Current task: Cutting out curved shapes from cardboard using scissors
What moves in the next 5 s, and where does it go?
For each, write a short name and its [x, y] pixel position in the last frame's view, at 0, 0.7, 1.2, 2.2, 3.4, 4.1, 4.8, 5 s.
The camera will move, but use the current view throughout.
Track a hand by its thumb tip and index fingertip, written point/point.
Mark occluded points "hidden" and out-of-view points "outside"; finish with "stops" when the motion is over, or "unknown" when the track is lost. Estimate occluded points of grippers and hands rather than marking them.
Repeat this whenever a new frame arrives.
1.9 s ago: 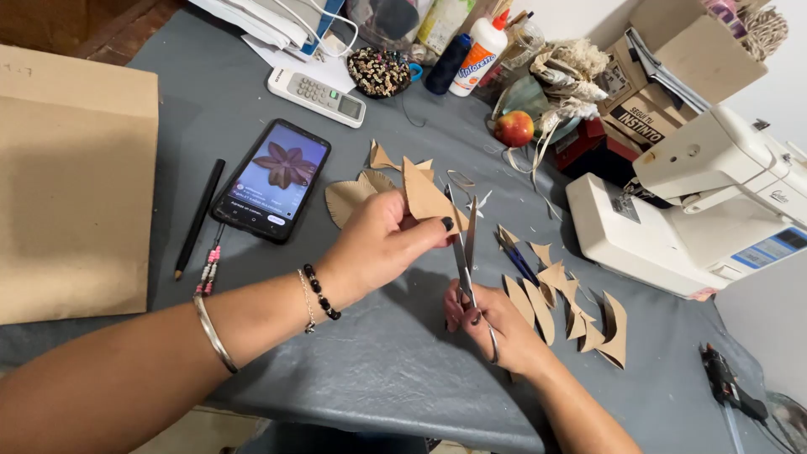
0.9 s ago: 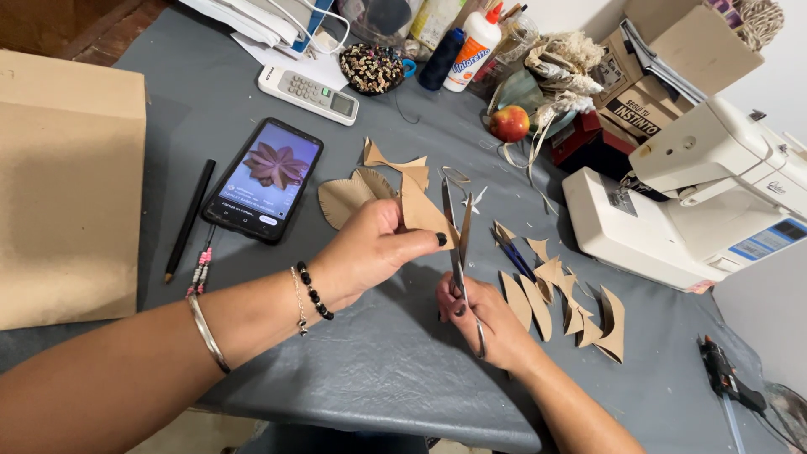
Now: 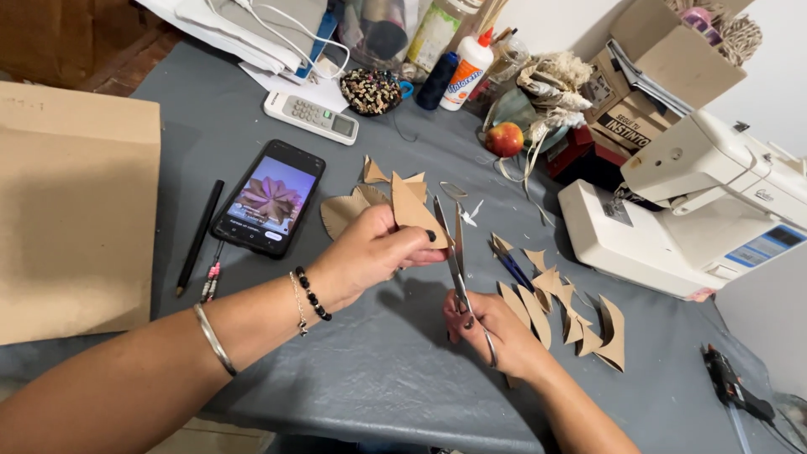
metal scissors: [458, 277] [459, 273] [457, 274] [540, 255] [572, 244] [477, 267] [474, 256] [474, 256]
folded fringed cardboard petal: [415, 214] [422, 219] [420, 220] [367, 183] [356, 201] stops
folded cardboard petal: [513, 305] [513, 305] [513, 305] [513, 305] [525, 352] [462, 277] [454, 275] [451, 280]
left hand: [427, 239]/[457, 235] [436, 247]/[457, 249] [432, 249]/[452, 248] [358, 210]/[338, 202] [493, 347]/[500, 330] [433, 284]/[450, 251] [436, 276]/[449, 261] [433, 281]/[441, 269]
right hand: [462, 317]/[462, 328] [458, 312]/[459, 321] [455, 308]/[458, 324] [518, 262]/[524, 260] [532, 254]/[537, 255] [493, 296]/[496, 277] [469, 291]/[457, 282] [468, 300]/[463, 287]

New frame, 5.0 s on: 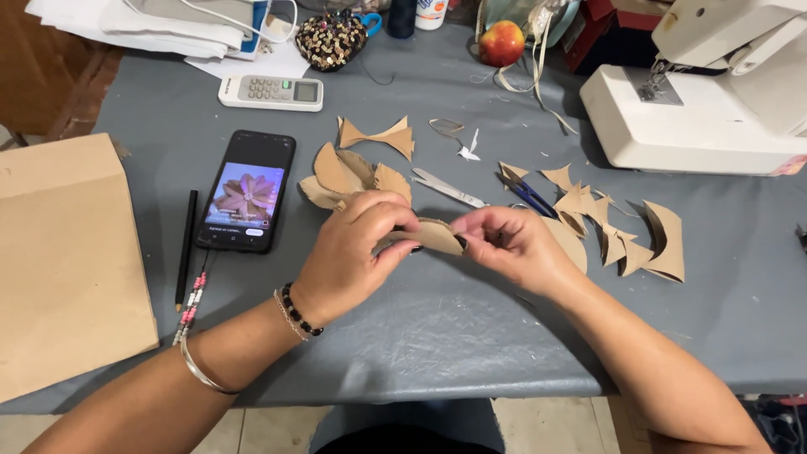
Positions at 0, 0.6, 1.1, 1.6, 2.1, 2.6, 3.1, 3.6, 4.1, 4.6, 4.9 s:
folded cardboard petal: [427, 236] [435, 216] [390, 150] [433, 242] [433, 263] [426, 274] [372, 328] [383, 310] [380, 302] [381, 304] [375, 320]
folded cardboard petal: hidden [438, 221] [471, 203] [454, 230] stops
left hand: [413, 240]/[416, 226] [408, 227]/[412, 202] [348, 171]/[346, 142] [403, 252]/[411, 207] [420, 281]/[425, 248] [394, 254]/[401, 269] [350, 360]/[355, 349] [356, 308]/[351, 319] [357, 329]/[369, 306] [383, 401]/[373, 328] [383, 418]/[361, 337]
right hand: [464, 247]/[458, 234] [479, 222]/[468, 205] [504, 209]/[494, 187] [454, 256]/[447, 218] [464, 238]/[459, 247] [436, 273]/[436, 272] [396, 353]/[392, 340] [401, 309]/[399, 302] [397, 307]/[392, 283] [408, 363]/[383, 326] [408, 365]/[392, 325]

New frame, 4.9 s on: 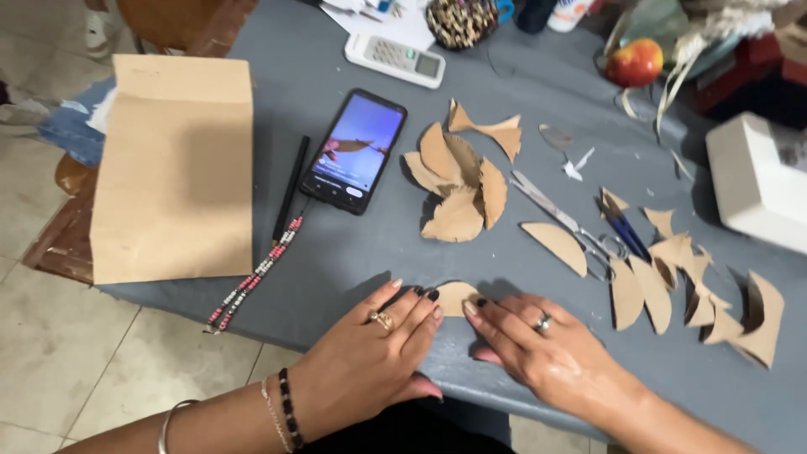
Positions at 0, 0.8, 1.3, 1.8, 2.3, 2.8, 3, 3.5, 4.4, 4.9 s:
folded cardboard petal: [455, 299] [467, 312] [512, 248] [535, 208] [524, 198] [536, 250] [533, 207] [525, 227] [499, 142] [498, 128]
left hand: [442, 393]/[439, 312] [423, 324]/[442, 317] [491, 257]/[495, 243] [525, 195]/[528, 186] [505, 184]/[506, 168] [528, 261]/[528, 251] [542, 220]/[536, 184] [531, 208]/[527, 198] [509, 171]/[499, 168] [489, 162]/[505, 157]
right hand: [475, 352]/[472, 309] [496, 347]/[492, 323] [514, 264]/[521, 260] [535, 239]/[535, 242] [552, 215]/[543, 208] [592, 230]/[573, 213] [541, 262]/[551, 236] [540, 259]/[544, 259] [594, 247]/[596, 234] [599, 268]/[591, 232]

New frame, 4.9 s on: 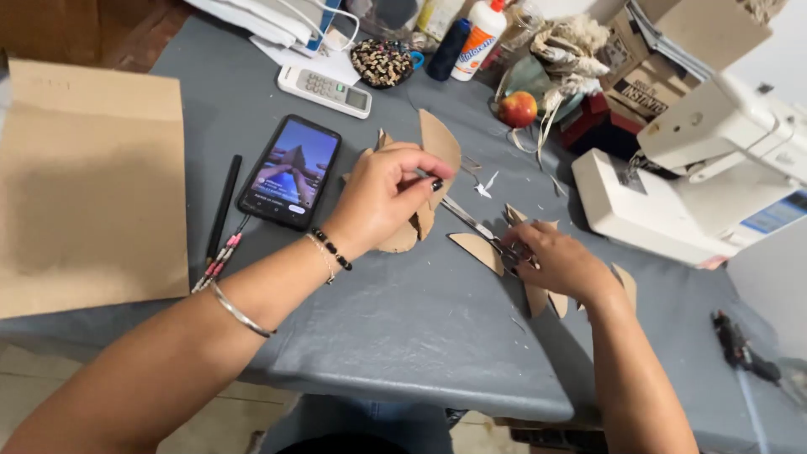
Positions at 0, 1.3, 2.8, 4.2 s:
metal scissors: [484, 232] [569, 195] [528, 289] [528, 212]
folded cardboard petal: [439, 149] [483, 212] [471, 224] [461, 215]
left hand: [432, 178]/[447, 173] [460, 210]/[467, 211] [470, 212]/[471, 197] [461, 204]/[457, 201]
right hand: [519, 270]/[509, 241] [497, 224]/[508, 207] [486, 264]/[484, 259] [460, 242]/[468, 239]

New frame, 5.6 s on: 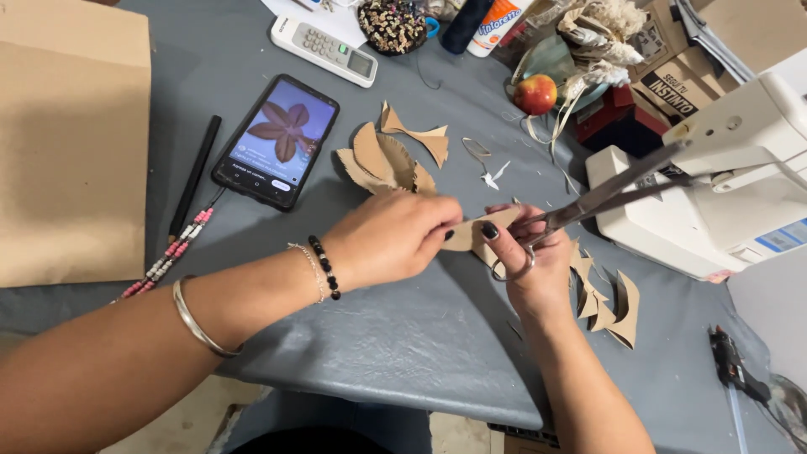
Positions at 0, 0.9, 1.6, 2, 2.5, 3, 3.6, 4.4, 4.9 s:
metal scissors: [570, 212] [562, 210] [469, 229] stops
folded cardboard petal: [479, 235] [448, 197] [434, 160] [436, 164] [436, 169] stops
left hand: [441, 228]/[443, 234] [463, 232]/[450, 243] [451, 197]/[441, 203] [448, 200]/[442, 199] [452, 202]/[421, 218] [455, 200]/[434, 215] [453, 196]/[418, 223] stops
right hand: [487, 226]/[500, 212] [476, 236]/[482, 231] [463, 274]/[440, 262] [469, 275]/[452, 269] [456, 263]/[447, 269] [454, 261]/[444, 269] [466, 271]/[447, 272] [448, 258]/[442, 271] [461, 272]/[447, 273]

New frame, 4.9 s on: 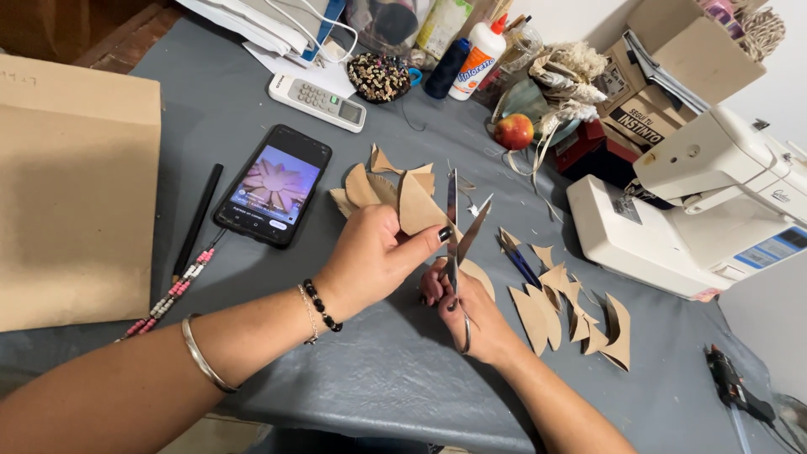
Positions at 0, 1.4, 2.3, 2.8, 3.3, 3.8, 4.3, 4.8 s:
left hand: [440, 231]/[413, 255] [441, 232]/[443, 232] [440, 229]/[438, 229] [440, 225]/[437, 226] [443, 221]/[429, 241] [443, 231]/[440, 245] [433, 237]/[434, 235] [441, 232]/[445, 229]
right hand: [452, 299]/[440, 301] [436, 288]/[432, 303] [432, 286]/[429, 300] [438, 294]/[429, 301] [430, 286]/[429, 301] [442, 291]/[434, 302] [445, 292]/[437, 300] [433, 288]/[433, 300]

